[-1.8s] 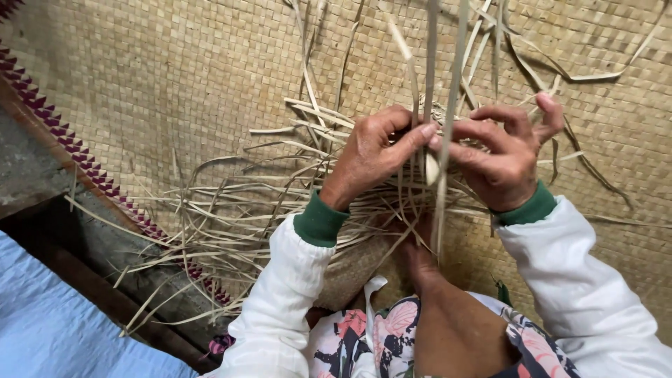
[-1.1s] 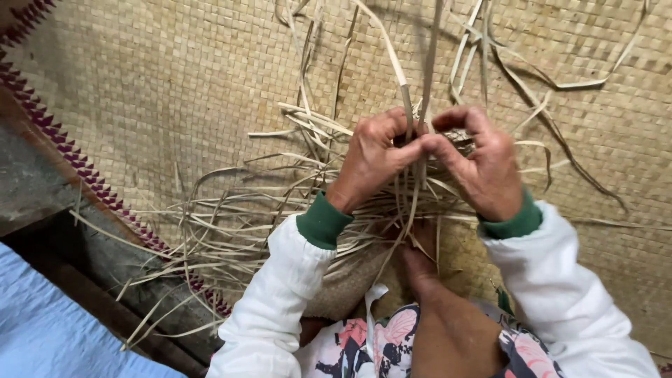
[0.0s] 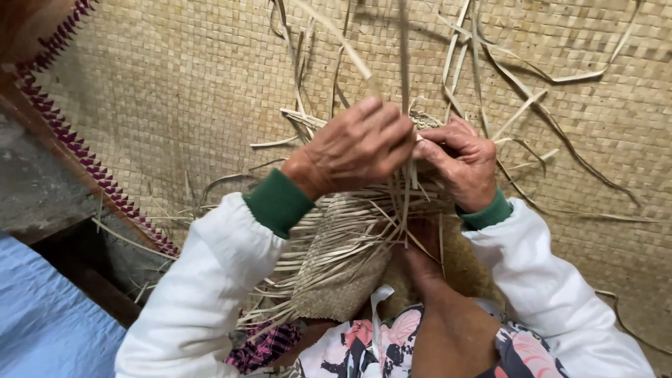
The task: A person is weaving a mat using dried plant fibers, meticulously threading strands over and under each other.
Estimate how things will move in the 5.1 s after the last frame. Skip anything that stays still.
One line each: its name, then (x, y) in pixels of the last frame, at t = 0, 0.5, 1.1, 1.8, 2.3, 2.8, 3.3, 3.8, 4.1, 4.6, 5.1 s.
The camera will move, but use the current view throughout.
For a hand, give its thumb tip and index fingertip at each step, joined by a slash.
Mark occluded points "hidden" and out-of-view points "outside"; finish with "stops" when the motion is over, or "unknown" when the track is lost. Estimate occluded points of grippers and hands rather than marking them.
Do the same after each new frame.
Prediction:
left hand: (414, 140)/(395, 132) (409, 114)/(400, 122) (404, 141)/(396, 147) (375, 153)/(390, 129) (405, 140)/(398, 147) (400, 149)/(408, 143) (401, 150)/(407, 149) (398, 155)/(402, 152) (399, 153)/(407, 148) (405, 150)/(399, 155) (411, 137)/(403, 156)
right hand: (416, 149)/(417, 140) (430, 144)/(425, 133) (437, 144)/(426, 135) (410, 142)/(415, 138) (420, 148)/(422, 131) (416, 145)/(409, 141) (426, 152)/(416, 144) (419, 140)/(419, 139) (403, 143)/(413, 146) (409, 131)/(406, 134) (413, 163)/(420, 144)

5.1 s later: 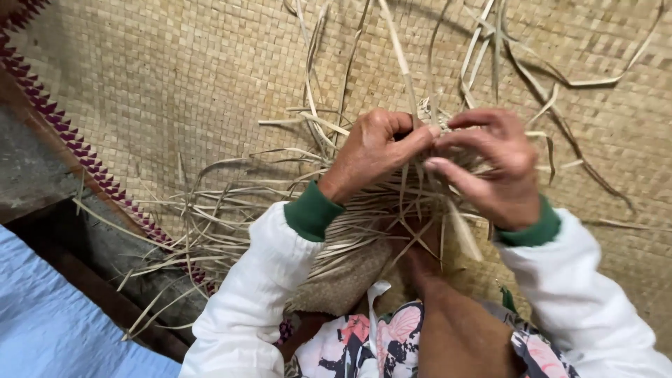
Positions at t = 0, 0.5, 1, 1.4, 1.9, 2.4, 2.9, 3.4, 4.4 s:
left hand: (432, 134)/(421, 154) (401, 132)/(406, 131) (409, 143)/(415, 139) (412, 142)/(412, 139) (382, 122)/(388, 116) (393, 129)/(392, 125) (381, 115)/(378, 115) (390, 119)/(389, 107) (400, 107)/(389, 127)
right hand: (430, 161)/(440, 142) (423, 146)/(425, 126) (424, 153)/(417, 148) (508, 74)/(532, 50) (428, 137)/(432, 135) (401, 166)/(423, 162) (401, 144)/(418, 144) (400, 157)/(440, 122) unknown

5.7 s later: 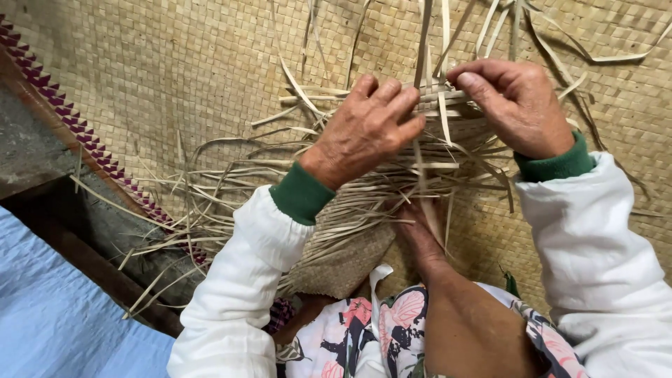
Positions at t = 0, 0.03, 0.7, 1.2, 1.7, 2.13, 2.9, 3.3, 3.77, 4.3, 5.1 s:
partly woven straw mat with loose strands: (380, 191) (380, 191) (379, 185) (384, 182) (377, 195) (388, 206) (380, 180) stops
left hand: (404, 116)/(412, 110) (404, 115)/(411, 110) (417, 115)/(409, 111) (417, 108)/(409, 106) (436, 149)/(448, 102) (464, 144)/(477, 126) (400, 94)/(395, 93) (399, 92)/(393, 92) (411, 104)/(405, 93) (412, 102)/(410, 91) (413, 102)/(411, 95)
right hand: (464, 82)/(452, 75) (463, 85)/(450, 74) (540, 160)/(531, 147) (391, 209)/(396, 202) (419, 195)/(436, 173) (586, 112)/(578, 63) (442, 92)/(437, 86) (442, 95)/(433, 92) (446, 99)/(435, 97) (444, 100)/(435, 98) (440, 107)/(432, 94)

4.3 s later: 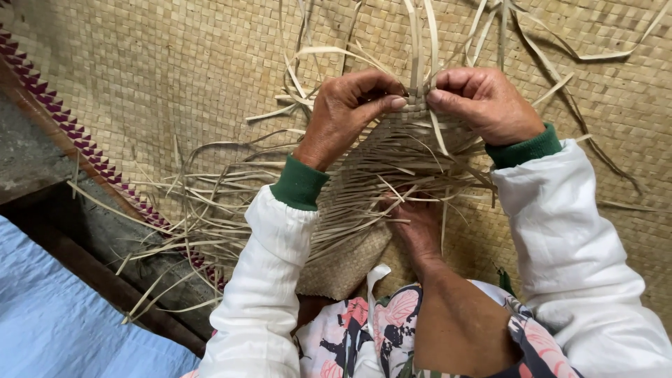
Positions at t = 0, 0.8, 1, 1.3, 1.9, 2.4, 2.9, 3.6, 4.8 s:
left hand: (403, 105)/(401, 94) (405, 105)/(403, 98) (401, 110)/(402, 99) (403, 110)/(401, 102) (409, 106)/(409, 105) (401, 110)/(405, 102) (400, 114)/(396, 109) (409, 106)/(396, 105) (415, 111)/(409, 107)
right hand: (435, 102)/(427, 101) (432, 109)/(424, 96) (431, 114)/(423, 101) (427, 110)/(423, 109) (434, 112)/(437, 114) (430, 118)/(432, 117) (434, 121)/(429, 107) (433, 119)/(432, 109) (437, 117)/(432, 105)

